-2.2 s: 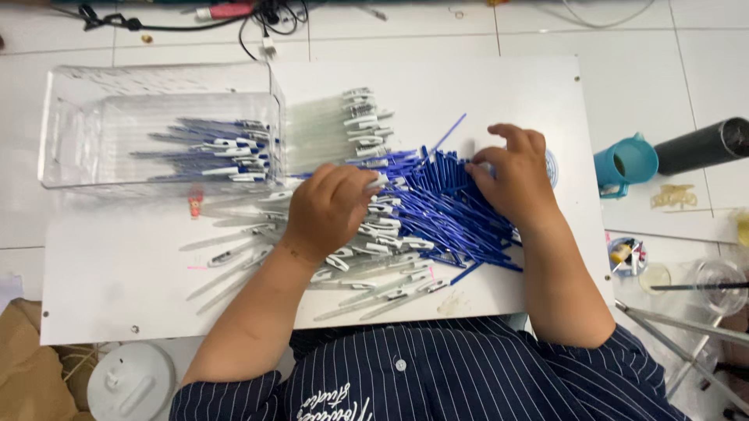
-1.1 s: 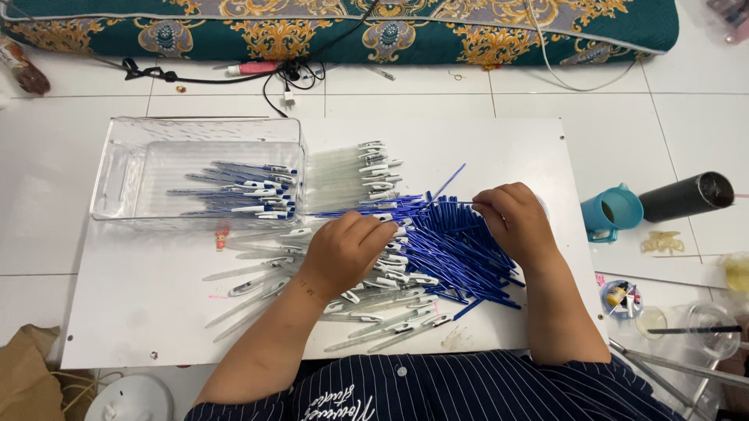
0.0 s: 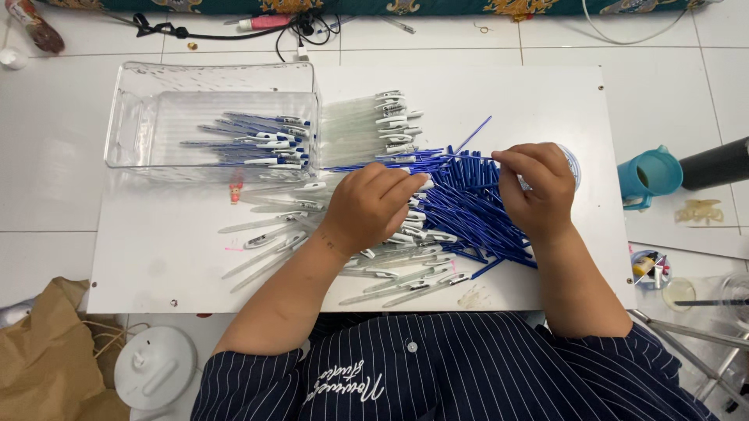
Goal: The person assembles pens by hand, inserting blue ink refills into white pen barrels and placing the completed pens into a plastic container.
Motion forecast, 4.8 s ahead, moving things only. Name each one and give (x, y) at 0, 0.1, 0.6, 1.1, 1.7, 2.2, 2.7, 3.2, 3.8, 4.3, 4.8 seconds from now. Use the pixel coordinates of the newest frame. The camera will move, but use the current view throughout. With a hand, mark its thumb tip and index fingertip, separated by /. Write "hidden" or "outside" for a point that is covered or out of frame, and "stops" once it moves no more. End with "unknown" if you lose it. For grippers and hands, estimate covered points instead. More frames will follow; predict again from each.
clear pen barrel with white clip: (421, 185) (423, 184) (418, 174) (416, 171) (433, 191) (401, 159) (398, 148) (408, 148) (412, 158) (401, 150) (411, 157)
thin blue ink refill: (473, 133) (473, 133) (473, 133) (473, 133) (473, 133) (473, 133) (473, 133) (455, 151) (471, 141) stops
left hand: (402, 192)/(425, 175) (403, 192)/(427, 175) (398, 185)/(419, 165) (399, 182)/(414, 164) (413, 197)/(431, 184) (388, 176)/(396, 150) (383, 166)/(390, 147) (388, 163)/(402, 145) (388, 169)/(408, 150) (385, 169)/(395, 141) (396, 174)/(403, 155)
right hand: (507, 157)/(494, 152) (500, 159)/(491, 153) (508, 161)/(502, 155) (499, 165)/(493, 164) (462, 186)/(456, 185) (571, 148)/(575, 121) (535, 136)/(536, 117) (476, 142)/(453, 141) (545, 172)/(540, 169) (551, 157)/(551, 143) (496, 189)/(489, 181)

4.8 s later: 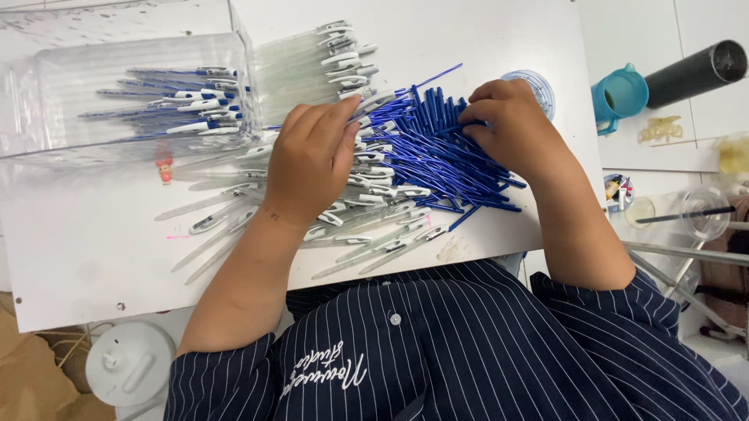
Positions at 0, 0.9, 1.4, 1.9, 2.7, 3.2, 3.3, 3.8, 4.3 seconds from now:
clear pen barrel with white clip: (367, 103) (386, 118) (387, 117) (393, 132) (392, 129) (291, 90) (208, 75) (138, 56) (138, 56)
dark blue pen plunger: (461, 120) (427, 104) (430, 110) (423, 129) (424, 124) (285, 73) (255, 62) (184, 42) (184, 42)
left hand: (353, 126)/(358, 101) (370, 136)/(379, 113) (371, 136)/(378, 115) (377, 145)/(388, 126) (377, 141)/(388, 124) (271, 97)/(296, 82) (194, 92)/(205, 69) (310, 120)/(333, 109) (327, 113)/(341, 111)
right hand: (468, 129)/(460, 122) (449, 107)/(445, 97) (448, 110)/(446, 105) (419, 124)/(417, 123) (428, 117)/(427, 119) (472, 88)/(462, 83) (497, 76)/(484, 76) (538, 74)/(532, 78) (505, 99)/(506, 92)

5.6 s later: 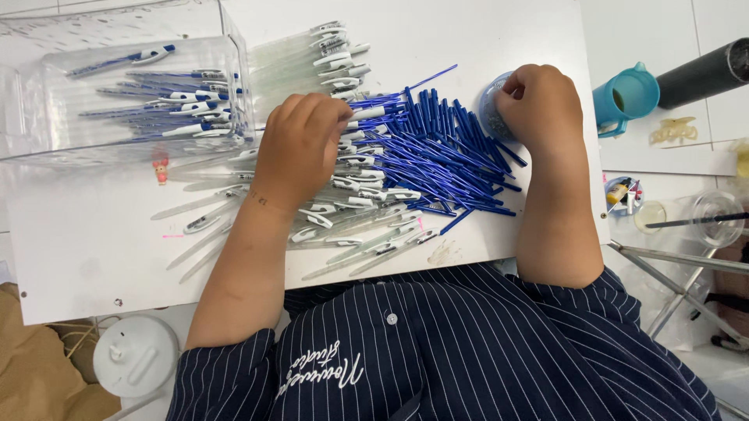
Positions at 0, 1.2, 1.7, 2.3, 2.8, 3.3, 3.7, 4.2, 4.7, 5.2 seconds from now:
clear pen barrel with white clip: (357, 115) (362, 123) (364, 123) (363, 123) (365, 123) (365, 125) stops
left hand: (335, 124)/(346, 119) (345, 130)/(351, 127) (345, 132)/(355, 128) (345, 132)/(353, 128) (346, 132)/(356, 128) stops
right hand: (504, 95)/(503, 99) (524, 85)/(513, 81) (506, 77)/(515, 89) (525, 94)/(516, 89) (521, 85)/(526, 73) (528, 88)/(513, 87) (518, 91)/(516, 84) (534, 104)/(527, 91) (525, 95)/(518, 94) (536, 60)/(544, 72)

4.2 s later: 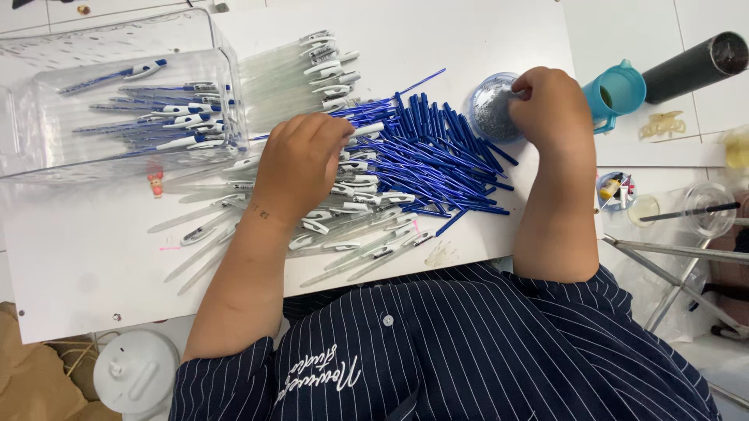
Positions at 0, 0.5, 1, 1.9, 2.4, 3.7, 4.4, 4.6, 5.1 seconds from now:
clear pen barrel with white clip: (357, 131) (359, 132) (359, 132) (359, 132) (359, 131) (374, 136) stops
left hand: (335, 142)/(349, 134) (337, 142)/(350, 134) (336, 141)/(349, 134) (339, 143)/(350, 136) (337, 143)/(350, 134) (349, 141)/(367, 134) stops
right hand: (521, 102)/(513, 90) (512, 94)/(505, 93) (520, 59)/(528, 71) (507, 83)/(510, 87) (519, 98)/(511, 98) (414, 130)/(405, 123) (413, 131)/(403, 125) (410, 129)/(403, 124) (411, 130)/(396, 126)

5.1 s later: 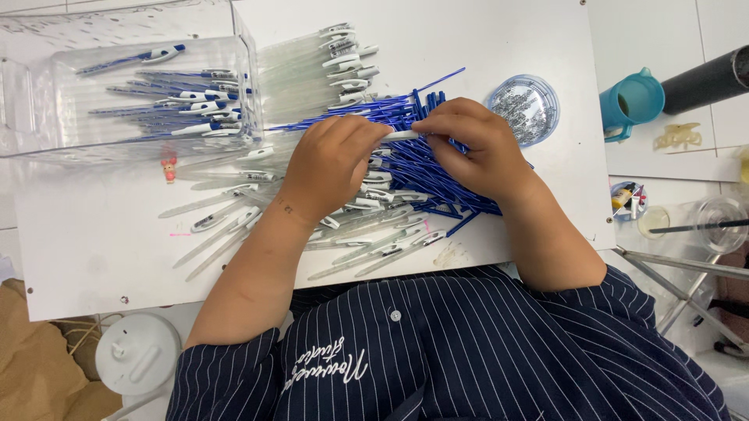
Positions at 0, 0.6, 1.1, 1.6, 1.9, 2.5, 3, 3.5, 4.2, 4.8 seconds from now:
clear pen barrel with white clip: (393, 137) (394, 137) (393, 133) (393, 134) (385, 123) (369, 107) (377, 116) (386, 122) (388, 124) (377, 114)
left hand: (369, 140)/(388, 131) (371, 142)/(388, 133) (367, 138)/(385, 129) (372, 137)/(390, 129) (370, 135)/(377, 118) (348, 119)/(359, 105) (359, 126)/(369, 111) (363, 130)/(378, 117) (365, 130)/(381, 120) (351, 125)/(368, 110)
right hand: (430, 128)/(416, 123) (433, 126)/(431, 128) (432, 125)/(426, 124) (435, 122)/(426, 119) (495, 78)/(488, 79) (516, 94)/(502, 87) (425, 136)/(431, 127) (434, 138)/(428, 131) (436, 147)/(428, 139) (511, 80)/(502, 79)

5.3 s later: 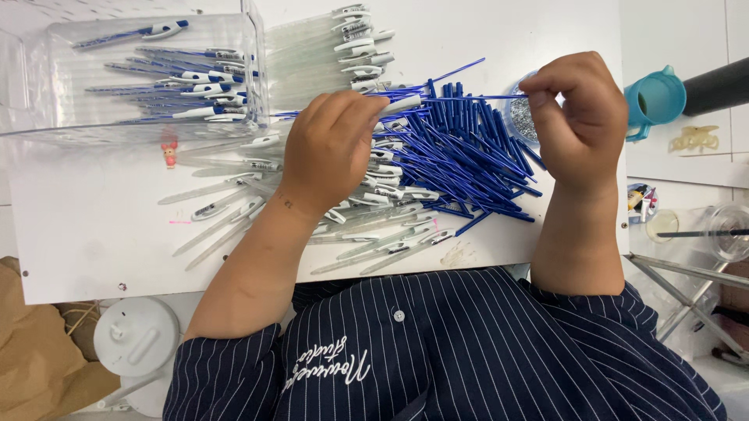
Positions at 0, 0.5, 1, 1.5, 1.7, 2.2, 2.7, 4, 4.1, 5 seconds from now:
clear pen barrel with white clip: (393, 106) (397, 110) (397, 110) (390, 98) (397, 104) (404, 112) (408, 126) (407, 126) (390, 110) (142, 108)
thin blue ink refill: (473, 97) (429, 103) hidden hidden hidden hidden hidden hidden hidden hidden
dark blue pen plunger: hidden hidden (458, 100) (465, 94) (445, 107) (446, 110) (443, 123) (443, 121) (424, 103) (187, 96)
left hand: (366, 118)/(385, 103) (377, 120)/(387, 104) (375, 120)/(385, 107) (365, 118)/(382, 96) (367, 117)/(391, 95) (372, 122)/(398, 104) (378, 130)/(408, 105) (389, 133)/(405, 109) (357, 117)/(385, 100) (329, 124)/(336, 117)
right hand: (539, 87)/(528, 90) (501, 122)/(497, 53) (457, 107)/(469, 109) (476, 99)/(470, 102) (465, 104)/(466, 105) (461, 103)/(461, 105) (448, 117)/(449, 116) (448, 118)/(447, 116) (480, 97)/(475, 82) (533, 107)/(538, 100)

